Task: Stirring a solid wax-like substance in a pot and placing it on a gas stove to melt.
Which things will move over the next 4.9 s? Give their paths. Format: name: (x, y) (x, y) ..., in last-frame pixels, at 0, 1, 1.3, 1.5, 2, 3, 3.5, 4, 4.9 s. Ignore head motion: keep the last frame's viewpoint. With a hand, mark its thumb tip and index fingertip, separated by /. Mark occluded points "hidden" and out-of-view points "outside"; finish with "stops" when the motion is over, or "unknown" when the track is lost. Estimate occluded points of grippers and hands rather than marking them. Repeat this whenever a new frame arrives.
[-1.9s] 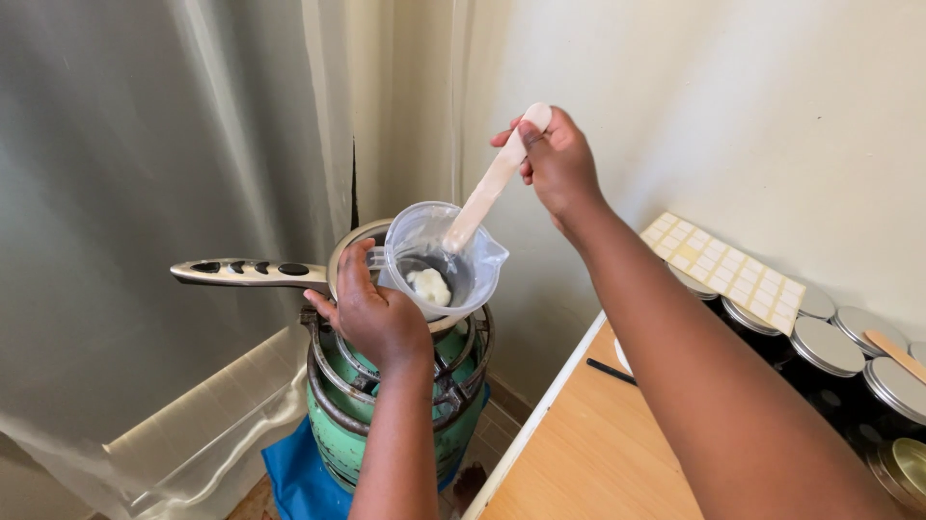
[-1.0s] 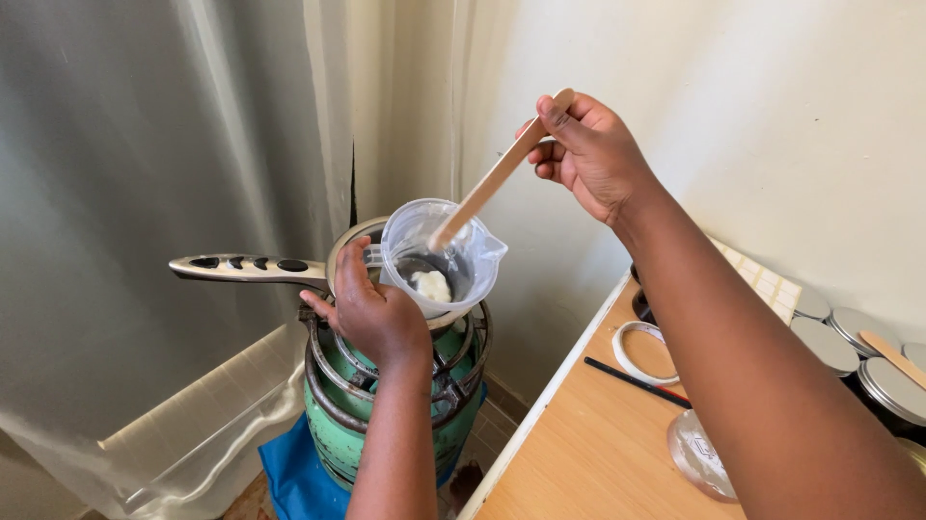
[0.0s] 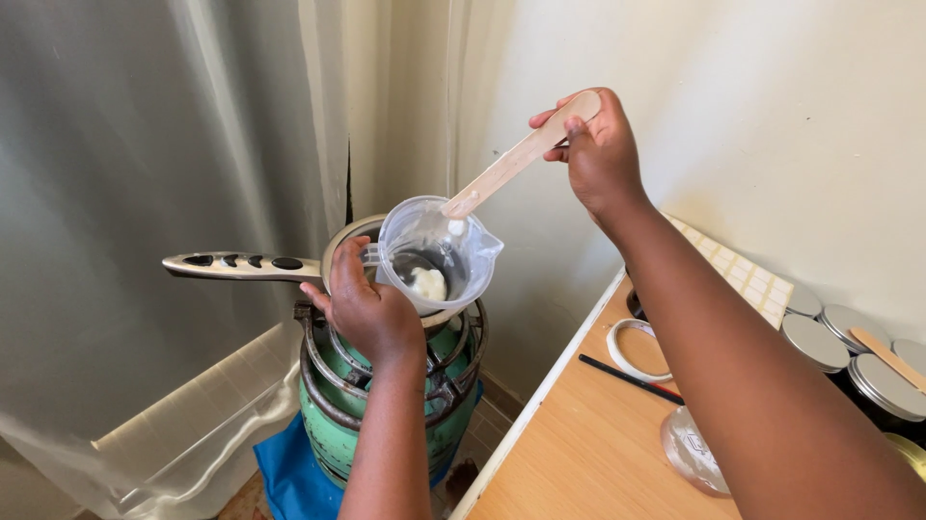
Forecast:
flat wooden stirring stick: (521, 155) (518, 175) (506, 169) (494, 158) (477, 173) (449, 168) (477, 182) (465, 203) (497, 184)
right hand: (577, 120)/(562, 109) (555, 143)/(547, 133) (546, 135)/(538, 126) (533, 118)/(523, 112) (509, 135)/(499, 131) (476, 128)/(465, 118) (501, 144)/(494, 141) (499, 172)/(493, 163) (543, 162)/(538, 156)

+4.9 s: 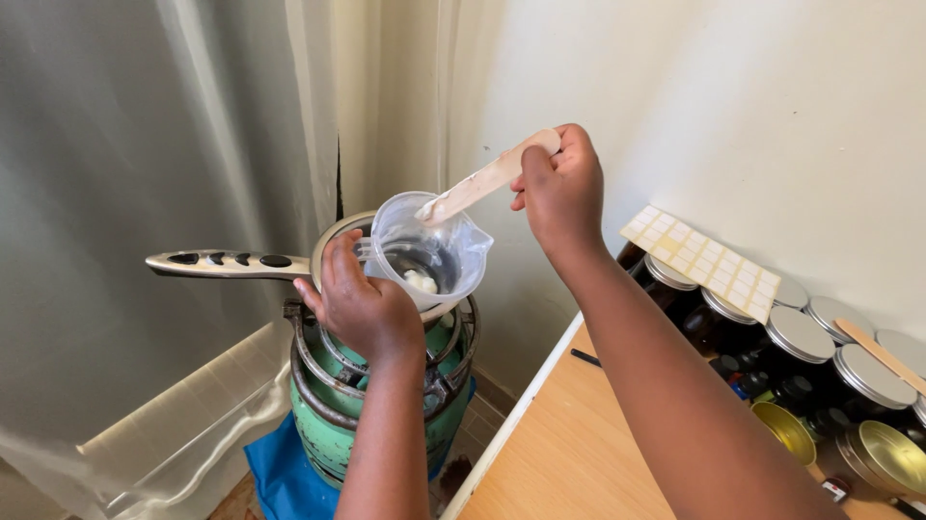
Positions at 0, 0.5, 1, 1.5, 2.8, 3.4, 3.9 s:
flat wooden stirring stick: (489, 178) (455, 193) (409, 189) (406, 217) (488, 186) (525, 157) (459, 209)
right hand: (536, 156)/(530, 149) (489, 154)/(483, 152) (421, 151)/(416, 156) (415, 199)/(403, 202) (531, 135)/(520, 145) (578, 105)/(567, 117) (512, 153)/(511, 158)

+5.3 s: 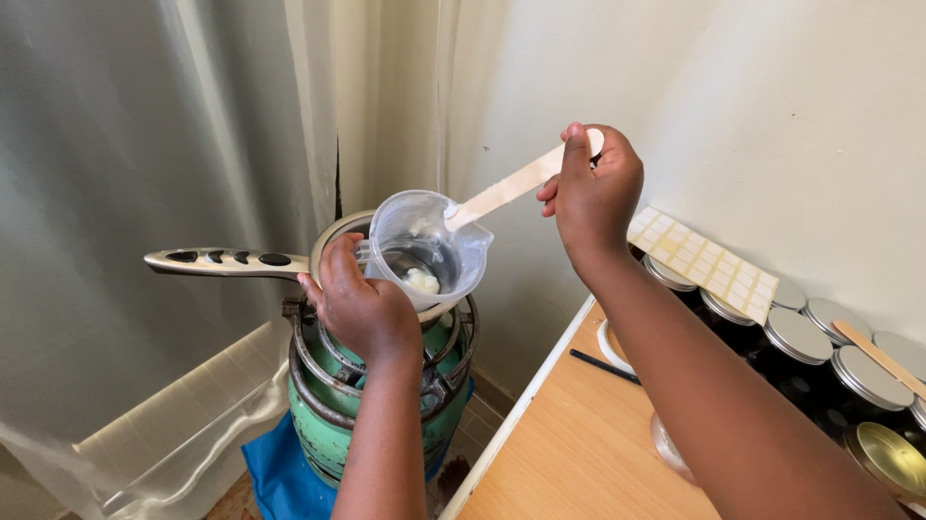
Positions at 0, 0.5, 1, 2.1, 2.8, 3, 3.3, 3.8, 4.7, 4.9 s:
clear plastic measuring jug: (427, 251) (426, 250) (423, 250) (427, 250) (426, 250) (427, 250) (420, 245) (424, 250) (386, 258) (395, 255)
flat wooden stirring stick: (522, 181) (508, 206) (436, 242) (447, 260) (461, 270) (451, 269) (444, 270) (443, 273) (431, 281) (429, 273)
white wax lump: (421, 282) (418, 281) (420, 281) (420, 280) (419, 280) (417, 279) (421, 272) (408, 279) (383, 292) (386, 289)
left hand: (358, 288)/(361, 238) (356, 288)/(360, 237) (358, 293)/(363, 239) (356, 290)/(366, 238) (358, 292)/(366, 240) (358, 293)/(365, 240) (357, 283)/(352, 243) (382, 289)/(381, 253) (338, 265)/(332, 272) (344, 265)/(336, 271)
right hand: (580, 132)/(561, 144) (558, 157)/(545, 179) (474, 233)/(470, 229) (479, 266)/(468, 270) (489, 262)/(479, 255) (474, 262)/(467, 252) (450, 274)/(448, 260) (462, 274)/(455, 260) (445, 286)/(444, 275) (452, 282)/(449, 274)

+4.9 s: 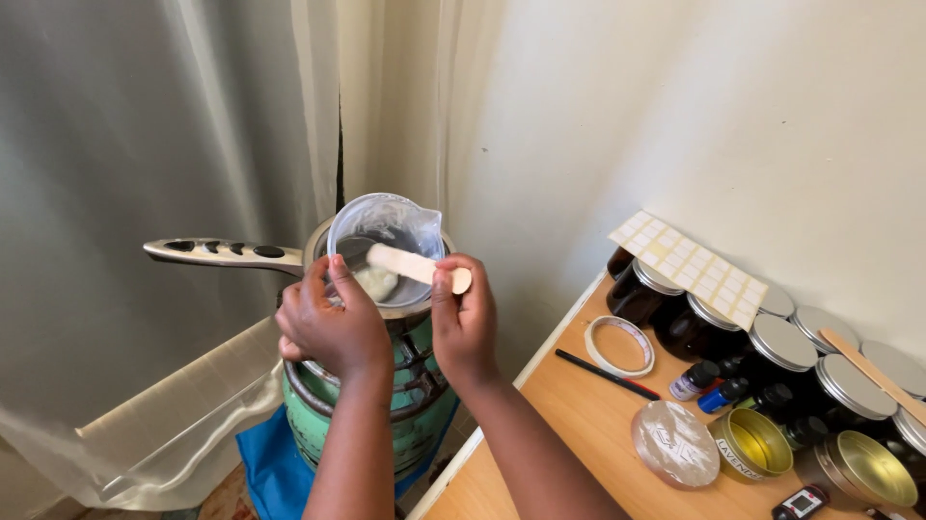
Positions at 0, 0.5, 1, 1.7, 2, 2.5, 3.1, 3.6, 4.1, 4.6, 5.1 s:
flat wooden stirring stick: (417, 267) (407, 280) (409, 280) (425, 272) (413, 278) (425, 279) (414, 283) (415, 262) (433, 282) (414, 286) (395, 273)
white wax lump: (375, 282) (387, 263) (384, 266) (380, 269) (377, 264) (381, 272) (382, 270) (385, 271) (393, 277) (379, 270) (372, 240)
left hand: (336, 258)/(329, 263) (344, 256)/(340, 257) (339, 255)/(338, 255) (341, 255)/(342, 256) (341, 254)/(342, 255) (341, 255)/(339, 256) (351, 254)/(342, 252) (350, 257)/(346, 251) (348, 255)/(348, 251) (352, 254)/(347, 250) (357, 252)/(349, 249)
right hand: (439, 276)/(437, 269) (415, 289)/(403, 275) (443, 277)/(425, 269) (447, 277)/(436, 261) (447, 276)/(431, 268) (445, 279)/(433, 267) (433, 282)/(423, 270) (439, 280)/(425, 262) (456, 274)/(448, 266) (432, 280)/(415, 271) (415, 294)/(398, 279)

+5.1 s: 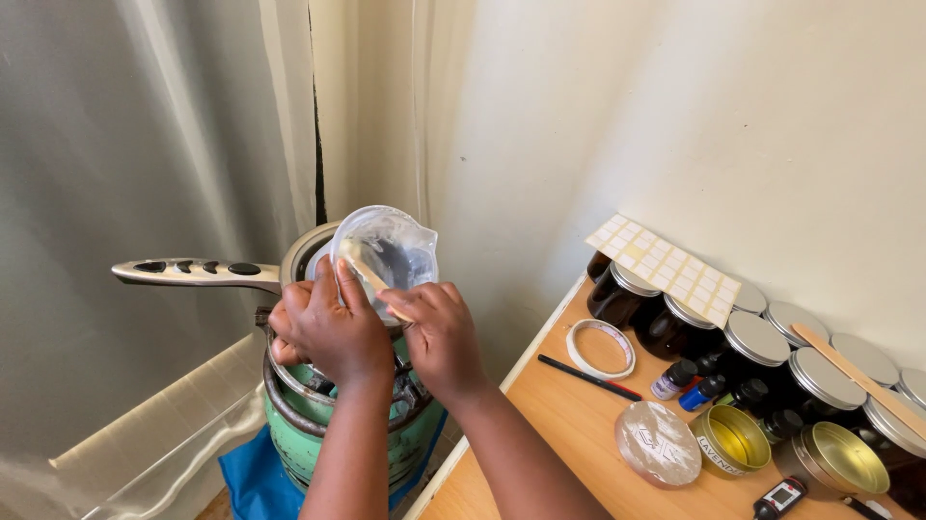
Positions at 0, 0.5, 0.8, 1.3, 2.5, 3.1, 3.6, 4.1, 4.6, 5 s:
flat wooden stirring stick: (376, 285) (402, 302) (389, 295) (396, 276) (390, 277) (400, 291) (403, 291) (393, 298) (391, 291) (412, 287)
white wax lump: (352, 253) (373, 289) (371, 275) (362, 270) (354, 258) (379, 275) (371, 271) (378, 274) (370, 292) (369, 279)
right hand: (397, 305)/(379, 291) (421, 291)/(406, 282) (406, 300)/(396, 291) (430, 291)/(414, 276) (418, 292)/(403, 280) (414, 295)/(406, 287) (425, 287)/(408, 277) (409, 303)/(396, 296) (412, 298)/(397, 288) (440, 281)/(423, 275)

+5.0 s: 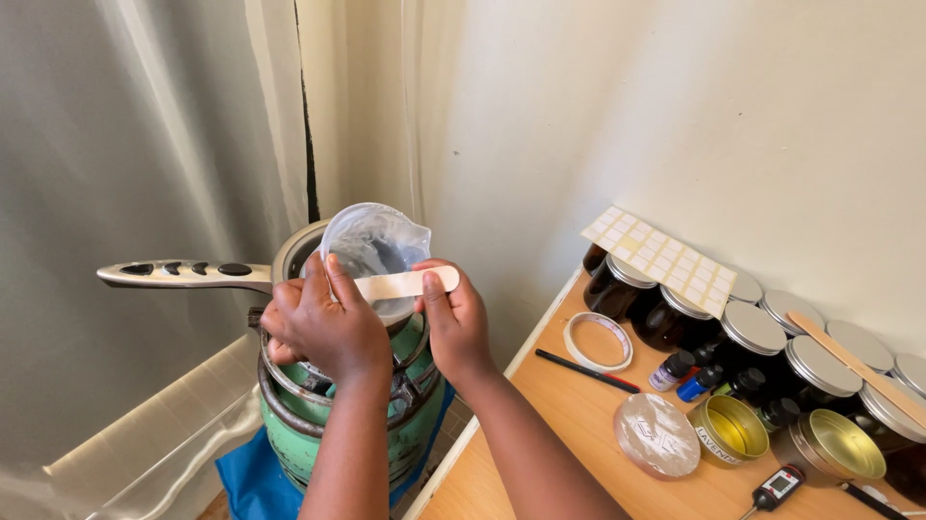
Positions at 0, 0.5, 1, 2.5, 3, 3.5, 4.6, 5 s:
clear plastic measuring jug: (375, 259) (375, 258) (375, 260) (376, 259) (375, 259) (374, 259) (334, 262) (334, 262)
flat wooden stirring stick: (404, 283) (380, 284) (410, 283) (417, 284) (392, 269) (383, 280) (363, 286) (362, 286)
left hand: (327, 261)/(321, 258) (325, 259)/(321, 257) (324, 260)/(323, 258) (328, 258)/(325, 256) (327, 259)/(325, 258) (326, 258)/(324, 259) (281, 275)/(278, 275) (279, 275)/(277, 279)
right hand: (432, 276)/(414, 271) (394, 301)/(380, 295) (440, 273)/(423, 268) (453, 275)/(444, 267) (429, 275)/(412, 259) (404, 288)/(391, 272) (374, 313)/(372, 271) (371, 316)/(371, 273)

